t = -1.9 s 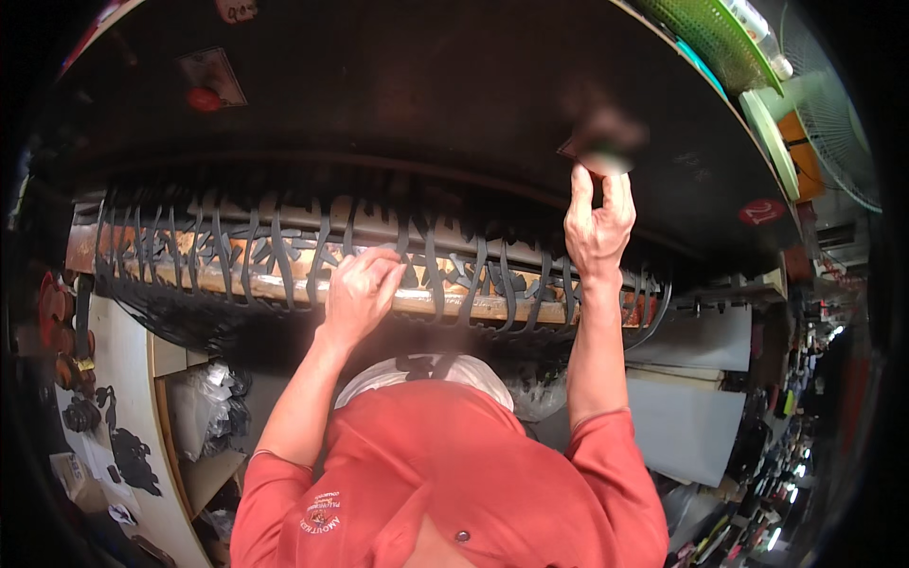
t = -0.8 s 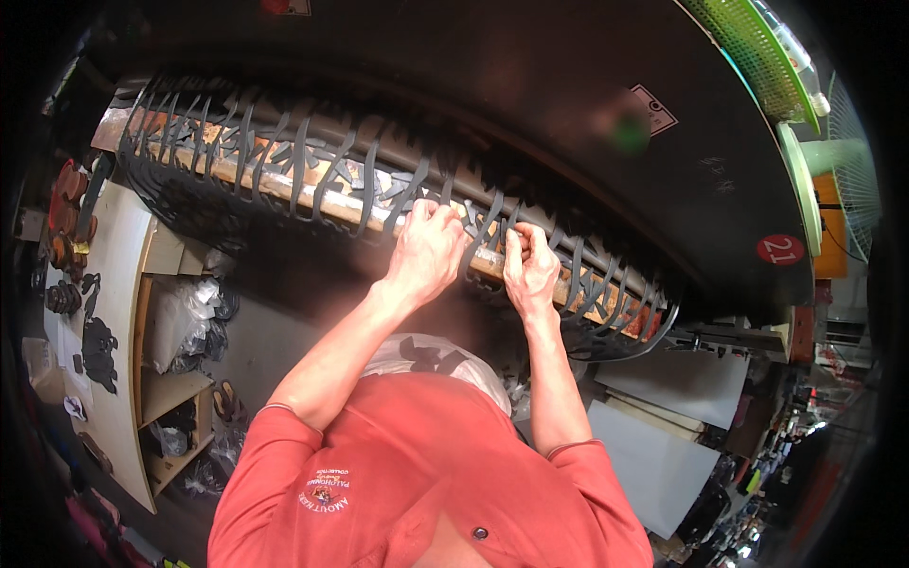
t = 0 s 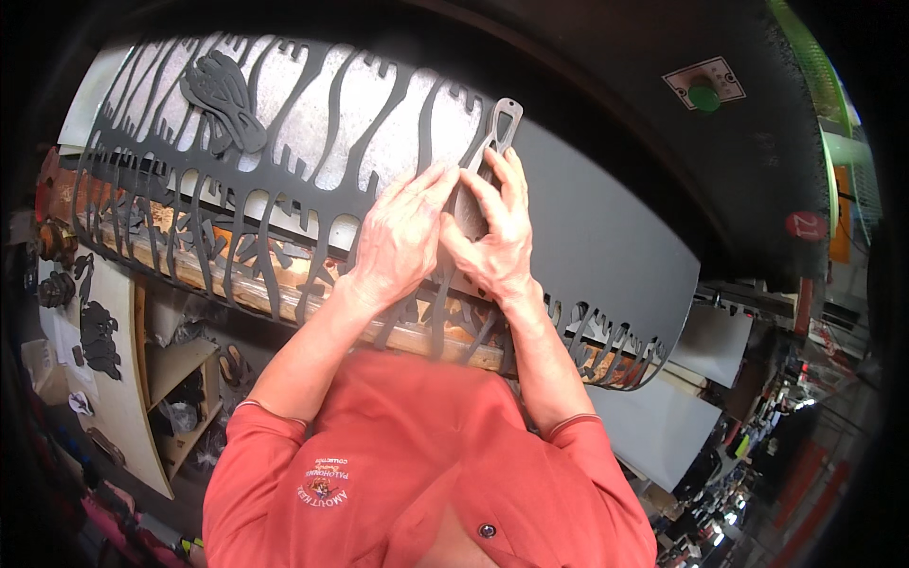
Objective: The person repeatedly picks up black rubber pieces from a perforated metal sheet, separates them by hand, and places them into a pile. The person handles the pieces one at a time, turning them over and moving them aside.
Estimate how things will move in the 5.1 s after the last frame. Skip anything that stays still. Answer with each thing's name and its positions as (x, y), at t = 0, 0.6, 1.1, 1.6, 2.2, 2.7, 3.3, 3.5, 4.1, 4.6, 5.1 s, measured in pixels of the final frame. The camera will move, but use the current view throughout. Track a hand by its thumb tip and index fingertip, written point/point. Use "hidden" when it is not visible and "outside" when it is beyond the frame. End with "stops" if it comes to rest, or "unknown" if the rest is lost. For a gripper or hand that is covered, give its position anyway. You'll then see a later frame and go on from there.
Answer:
metal cutting die: (480, 177) (581, 193) (557, 206) (547, 224) (534, 220) (508, 208) (541, 228) (557, 224) (544, 240) (523, 207) (523, 207)
black rubber cutout piece: hidden (556, 195) (533, 171) (407, 129) (312, 115) (338, 132) (338, 132) (338, 132) (338, 132) (338, 132) (332, 114)
left hand: (438, 211)/(456, 170) (532, 261)/(516, 166) (522, 197)/(541, 172) (342, 96)/(377, 101) (272, 69)/(269, 56) (496, 240)/(519, 214) (531, 284)/(534, 222) (527, 273)/(536, 213) (414, 165)/(418, 166) (358, 166)/(366, 173) (328, 124)/(330, 139)
right hand: (446, 217)/(463, 173) (605, 193)/(589, 159) (598, 200)/(576, 167) (608, 240)/(573, 191) (511, 268)/(544, 218) (474, 279)/(530, 213) (498, 295)/(506, 235) (510, 289)/(517, 236) (532, 274)/(525, 256) (392, 177)/(392, 174) (371, 131)/(375, 136)

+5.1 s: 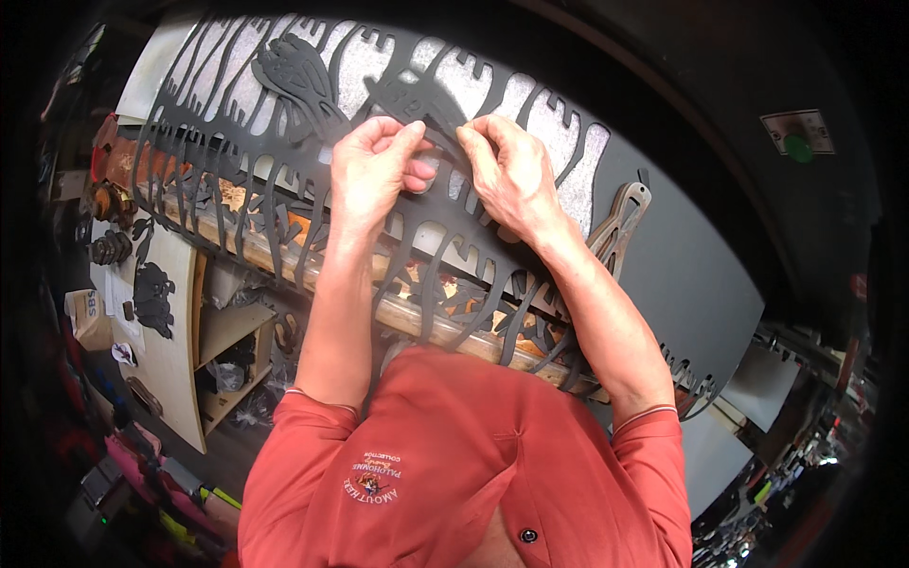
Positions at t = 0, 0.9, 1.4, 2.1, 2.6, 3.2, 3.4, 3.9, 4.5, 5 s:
metal cutting die: (614, 239) (614, 239) (614, 239) (614, 239) (602, 250) (612, 244) (602, 268) (676, 269) (627, 211) (625, 206)
black rubber cutout piece: (423, 111) (444, 126) (441, 123) (461, 126) (304, 78) (313, 72) (318, 80) stops
left hand: (419, 121)/(419, 136) (453, 155)/(453, 138) (457, 146)/(440, 132) (475, 162)/(470, 138) (299, 62)/(281, 60) (299, 53)/(267, 39) (465, 88)/(466, 56) (570, 375)/(582, 359) (582, 300)/(607, 241) (595, 286)/(611, 229)
right hand: (465, 133)/(468, 139) (487, 151)/(518, 124) (479, 183)/(489, 154) (485, 186)/(492, 162) (574, 236)/(620, 199) (600, 297)/(608, 248) (597, 302)/(628, 256) (691, 293)/(701, 252) (649, 222)/(655, 190) (643, 212)/(645, 173)

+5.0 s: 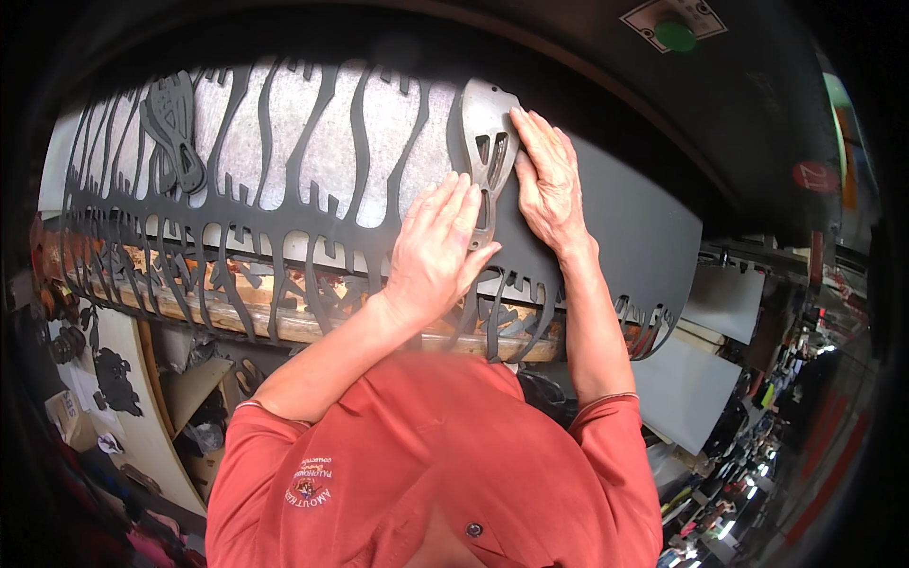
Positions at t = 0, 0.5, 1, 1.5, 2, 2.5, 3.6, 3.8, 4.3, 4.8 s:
metal cutting die: (489, 153) (484, 179) hidden hidden hidden hidden (521, 186) (548, 219) (625, 229) (558, 225)
black rubber cutout piece: hidden hidden hidden hidden hidden hidden (491, 160) (491, 160) (490, 166) (573, 116)
perforated black rubber sheet: (376, 239) (394, 232) (392, 228) (420, 267) (389, 273) (394, 269) (397, 246) (400, 244) (361, 236) (365, 242)
left hand: (489, 245)/(479, 181) (417, 314)/(415, 305) (415, 300)/(410, 300) (411, 288)/(406, 286) (418, 280)/(405, 271) (412, 286)/(407, 280) (435, 155)/(444, 130) (437, 151)/(438, 127) (470, 174)/(457, 127) (468, 167)/(469, 126)
right hand: (523, 156)/(512, 115) (469, 239)/(499, 206) (451, 208)/(493, 188) (593, 257)/(594, 256) (504, 295)/(503, 289) (509, 302)/(507, 294) (511, 173)/(569, 121) (541, 221)/(632, 172) (625, 205)/(666, 165) (568, 118)/(562, 114)

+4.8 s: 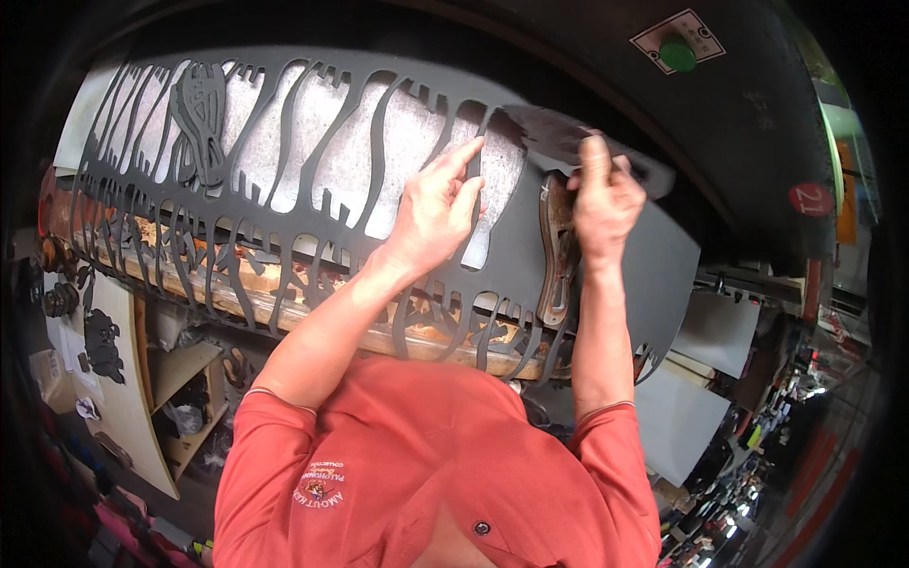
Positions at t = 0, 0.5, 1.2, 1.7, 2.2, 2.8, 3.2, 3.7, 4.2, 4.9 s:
metal cutting die: (558, 248) (558, 248) (557, 217) (566, 228) (541, 223) (580, 238) (580, 238) (580, 238) (511, 173) (506, 177)
black rubber cutout piece: (582, 145) (570, 142) (394, 148) (218, 115) (185, 118) stops
perforated black rubber sheet: (369, 244) (398, 251) (398, 251) (398, 251) (398, 251) (474, 276) (482, 243) (472, 250) (472, 250) (428, 227)
left hand: (477, 183)/(483, 144) (493, 148)/(492, 91) (399, 143)/(390, 172) (217, 97)/(184, 86) (448, 236)/(453, 201) (467, 290)/(467, 262) (432, 239)/(433, 220) (419, 217)/(440, 182) (439, 224)/(470, 186) (419, 313)/(427, 309)
right hand: (578, 146)/(573, 142) (565, 138)/(561, 134) (508, 235)/(505, 200) (550, 237)/(598, 205) (552, 255)/(527, 225) (584, 327)/(577, 326) (570, 266)/(571, 253) (581, 273)/(609, 242) (481, 239)/(511, 189) (562, 237)/(571, 226)

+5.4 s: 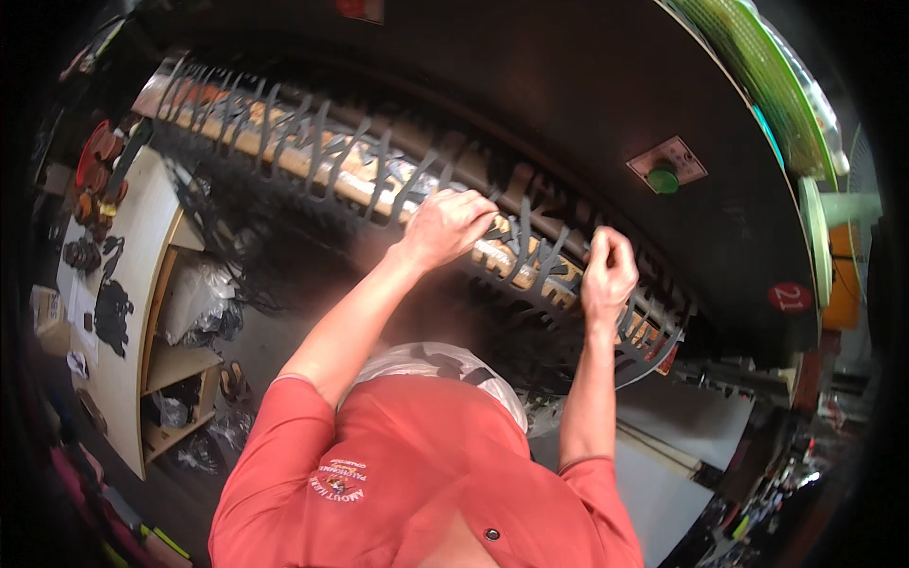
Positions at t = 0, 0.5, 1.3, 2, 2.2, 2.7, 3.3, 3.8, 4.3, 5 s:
metal cutting die: (557, 117) (557, 117) (557, 117) (617, 124) (602, 136) (600, 138) (622, 159) (611, 130) (606, 106) (605, 145)
black rubber cutout piece: hidden hidden hidden (616, 153) (593, 170) (579, 150) (437, 111) (433, 115) (442, 81) (442, 81)
perforated black rubber sheet: (419, 170) (437, 167) (454, 124) (477, 183) stops
left hand: (491, 218)/(488, 213) (522, 234)/(510, 226) (511, 235)/(501, 231) (519, 172)/(521, 141) (608, 206)/(583, 142) (577, 157)/(584, 150) (398, 78)/(411, 86) (396, 77)/(400, 42) (517, 86)/(522, 79) (594, 205)/(586, 171)
right hand: (598, 233)/(596, 230) (561, 251)/(562, 239) (568, 175)/(584, 148) (646, 144)/(629, 129) (630, 166)/(611, 149) (624, 167)/(603, 148) (638, 211)/(632, 185) (581, 215)/(615, 164) (551, 202)/(603, 136) (559, 229)/(563, 193)

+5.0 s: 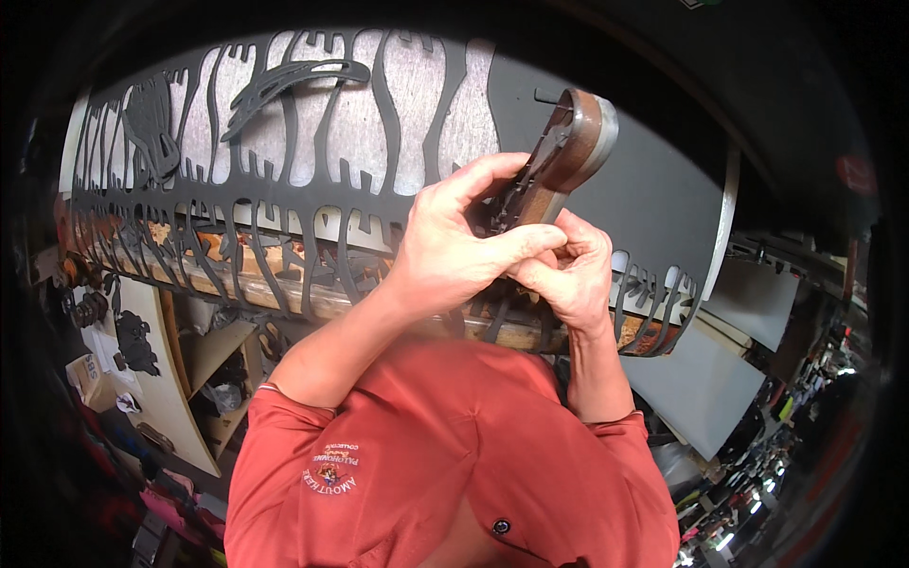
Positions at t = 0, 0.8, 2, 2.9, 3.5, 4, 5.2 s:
metal cutting die: (551, 170) (535, 185) (519, 167) (521, 166) (521, 185) (531, 152) (538, 168)
black rubber cutout piece: (291, 85) (291, 85) (307, 94) (293, 103) (339, 127) (441, 173) (178, 102)
left hand: (550, 237)/(542, 166) (395, 133)/(406, 125) (276, 105)/(271, 103) (276, 126)/(264, 110) (319, 168)/(310, 147) (415, 211)/(404, 191) (169, 71)/(182, 38)
right hand: (504, 263)/(510, 198) (504, 243)/(511, 208) (509, 192)/(511, 186) (516, 193)/(516, 187) (538, 209)/(528, 191) (441, 191)/(454, 211) (521, 221)/(564, 153)

